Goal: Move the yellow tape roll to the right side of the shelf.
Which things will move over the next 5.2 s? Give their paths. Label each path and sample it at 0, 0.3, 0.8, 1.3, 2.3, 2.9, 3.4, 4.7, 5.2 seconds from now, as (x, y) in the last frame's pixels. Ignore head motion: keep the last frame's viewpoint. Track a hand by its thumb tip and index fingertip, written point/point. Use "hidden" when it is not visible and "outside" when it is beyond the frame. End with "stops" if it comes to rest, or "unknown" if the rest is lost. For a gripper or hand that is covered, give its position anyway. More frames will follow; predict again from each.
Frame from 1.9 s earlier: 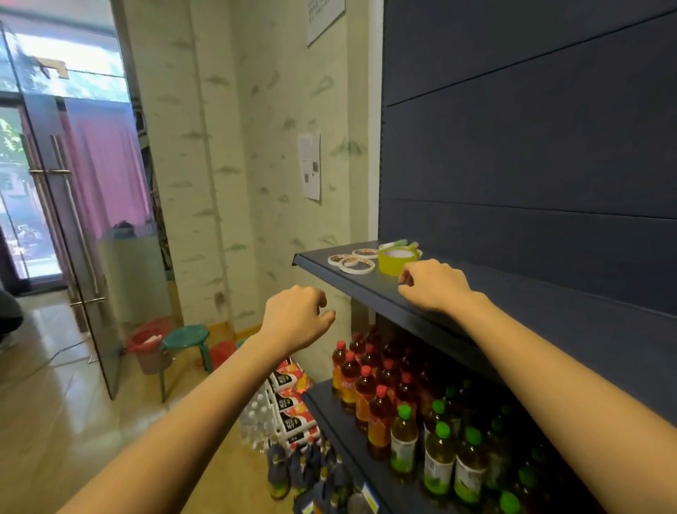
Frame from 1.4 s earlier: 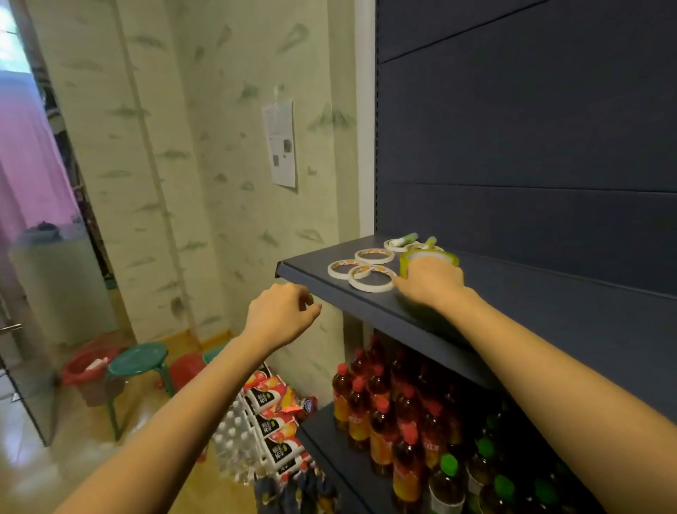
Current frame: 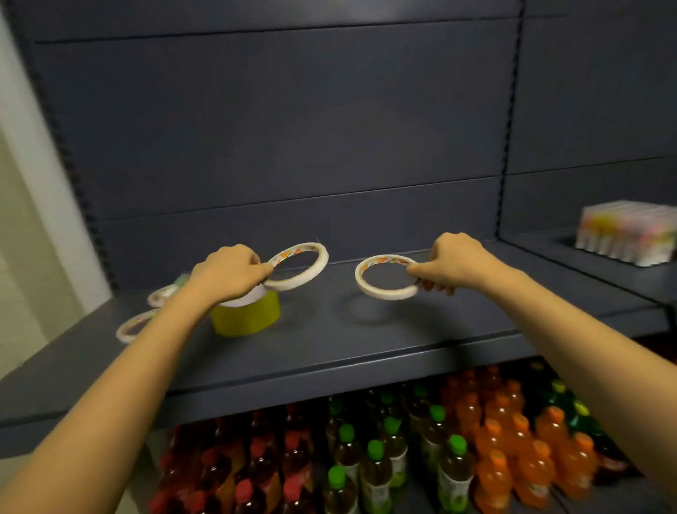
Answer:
white tape roll: (388, 277) (591, 268) outside outside outside outside stops
white tape roll: (295, 266) (486, 262) outside outside outside outside stops
left hand: (268, 264)/(253, 285) (460, 253)/(446, 270) outside outside outside outside outside (356, 390)/(325, 397) (187, 350)/(175, 359)
right hand: (410, 268)/(425, 286) (617, 261)/(645, 285) outside outside outside outside outside (361, 285)/(348, 285) (259, 281)/(272, 281)

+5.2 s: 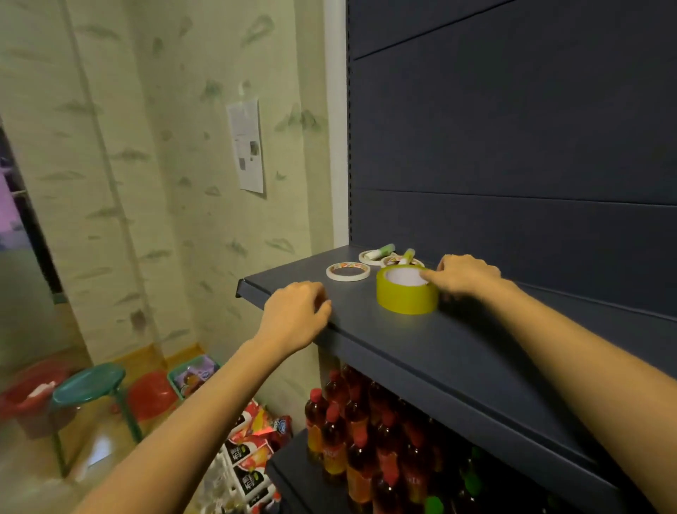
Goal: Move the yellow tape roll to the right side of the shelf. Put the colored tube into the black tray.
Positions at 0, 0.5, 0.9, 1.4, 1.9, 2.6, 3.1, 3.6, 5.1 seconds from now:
white tape roll: (348, 271) (351, 274) (383, 264) (663, 351) hidden hidden hidden hidden hidden
yellow tape roll: (407, 288) (419, 271) (475, 280) outside hidden hidden hidden hidden hidden
left hand: (329, 293)/(324, 295) (342, 258)/(323, 268) (365, 251)/(353, 257) (619, 311)/(581, 323) unknown
right hand: (420, 269)/(439, 275) (440, 263)/(443, 283) (504, 274)/(505, 294) outside unknown

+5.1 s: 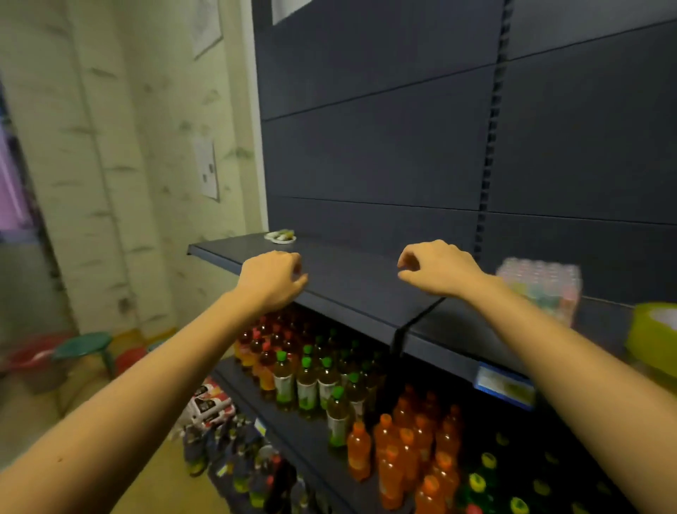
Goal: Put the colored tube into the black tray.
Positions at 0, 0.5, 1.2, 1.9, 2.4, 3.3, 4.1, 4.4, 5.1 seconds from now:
green and white tube: hidden (276, 233) (276, 233) (276, 233) (279, 230) (324, 227) (439, 282) (494, 297) (538, 306)
yellow and white tube: hidden (280, 233) (280, 233) (282, 237) (293, 225) (336, 235) (471, 331) (533, 324) (562, 303)
left hand: (308, 267)/(296, 266) (224, 268)/(219, 269) (242, 241)/(238, 243) (257, 227)/(256, 228) (279, 225)/(272, 229) (323, 223)/(324, 221) (439, 285)/(435, 268) (496, 289)/(502, 271) (543, 300)/(551, 281)
right hand: (397, 267)/(396, 262) (289, 268)/(290, 267) (280, 246)/(285, 245) (281, 226)/(294, 223) (291, 218)/(300, 216) (336, 225)/(351, 221) (471, 315)/(502, 310) (531, 310)/(561, 302) (557, 291)/(572, 271)

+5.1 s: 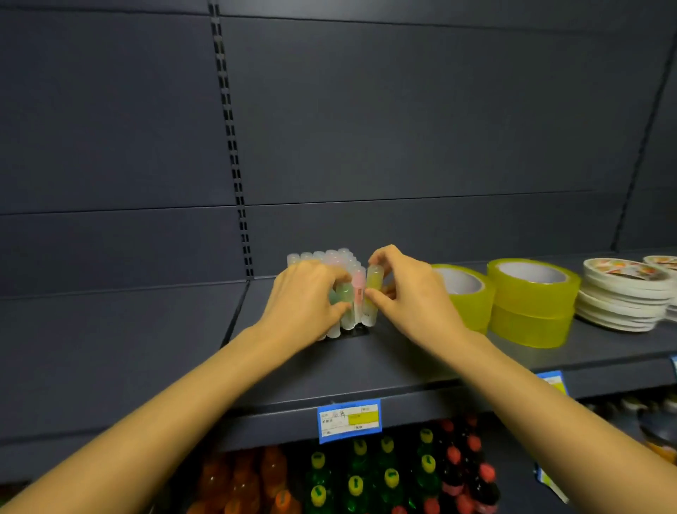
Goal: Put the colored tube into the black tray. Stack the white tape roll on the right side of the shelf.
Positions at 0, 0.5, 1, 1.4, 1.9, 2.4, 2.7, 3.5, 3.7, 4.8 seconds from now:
white tape roll: outside outside outside outside outside outside outside outside outside (74, 335)
white tape roll: outside outside outside outside outside outside outside outside outside (37, 399)
left hand: (351, 297)/(349, 274) (360, 282)/(349, 255) (300, 277)/(299, 248) (131, 328)/(120, 315) outside outside outside outside outside (44, 315)/outside
right hand: (362, 285)/(368, 260) (359, 282)/(364, 262) (372, 271)/(366, 260) (223, 302)/(217, 273) outside outside outside outside outside (107, 382)/(91, 435)

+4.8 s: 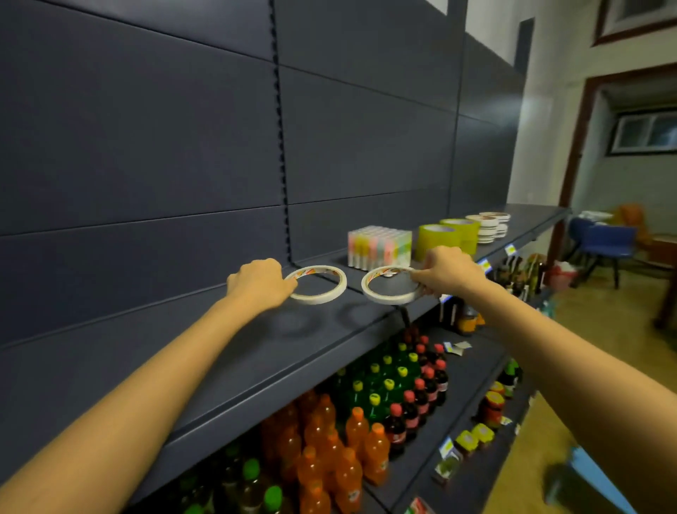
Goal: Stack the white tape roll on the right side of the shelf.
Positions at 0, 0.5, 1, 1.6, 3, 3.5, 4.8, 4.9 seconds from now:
white tape roll: (315, 284) (448, 244) (494, 215) (484, 212) (489, 214) stops
white tape roll: (392, 285) (513, 266) (548, 230) (547, 209) (501, 211) (490, 212) (480, 212) (479, 212)
stack of white tape rolls: (498, 225) (498, 225) (498, 225) (498, 225) (498, 225) (496, 222) (485, 222) (485, 222)
left hand: (290, 276)/(274, 291) (431, 238)/(418, 250) (481, 210)/(476, 215) (475, 208)/(474, 212) (513, 216)/(490, 216) (487, 203)/(477, 209) stops
right hand: (409, 273)/(424, 290) (523, 257)/(538, 275) (555, 225)/(566, 235) (549, 207)/(557, 213) (487, 207)/(481, 219) (494, 205)/(481, 215) (484, 201)/(467, 216) (484, 201)/(466, 216)

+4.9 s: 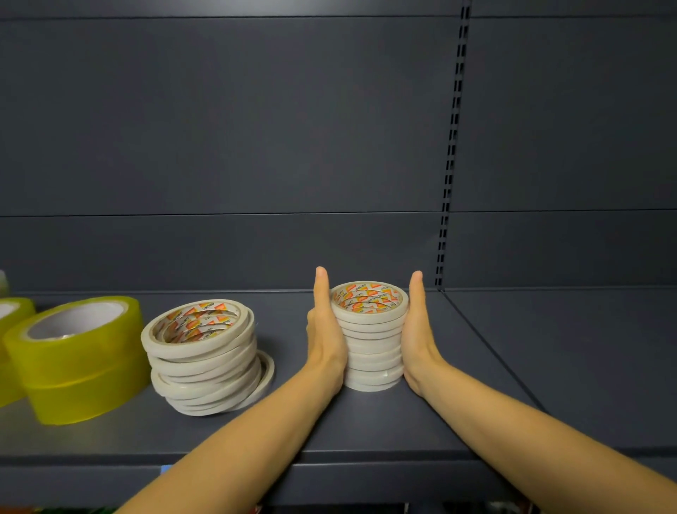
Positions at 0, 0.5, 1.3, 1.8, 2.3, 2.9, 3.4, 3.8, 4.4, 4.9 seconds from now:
white tape roll: (196, 327) (196, 327) (196, 327) (196, 327) (196, 327) (196, 327) (196, 327) (231, 310) (222, 308) (220, 306)
white tape roll: (369, 300) (367, 300) (365, 300) (368, 300) (401, 306) stops
stack of white tape rolls: (370, 337) (368, 337) (368, 337) (370, 337) (402, 346) stops
stack of white tape rolls: (203, 358) (203, 358) (203, 358) (203, 358) (203, 358) (203, 358) (203, 358) (243, 345) (236, 345) (234, 345)
left hand: (327, 268)/(372, 296) (331, 269)/(373, 295) (316, 268)/(362, 298) (327, 268)/(368, 296) (358, 283)/(389, 305) (133, 349)/(132, 323) (167, 291)/(231, 310) (205, 278)/(265, 305) (197, 276)/(258, 298) (196, 273)/(256, 297)
right hand: (411, 271)/(363, 300) (410, 267)/(360, 296) (434, 281)/(379, 299) (413, 276)/(365, 298) (438, 289)/(393, 307) (271, 296)/(247, 306) (287, 288)/(247, 314) (296, 287)/(253, 307) (292, 284)/(265, 282) (283, 282)/(254, 297)

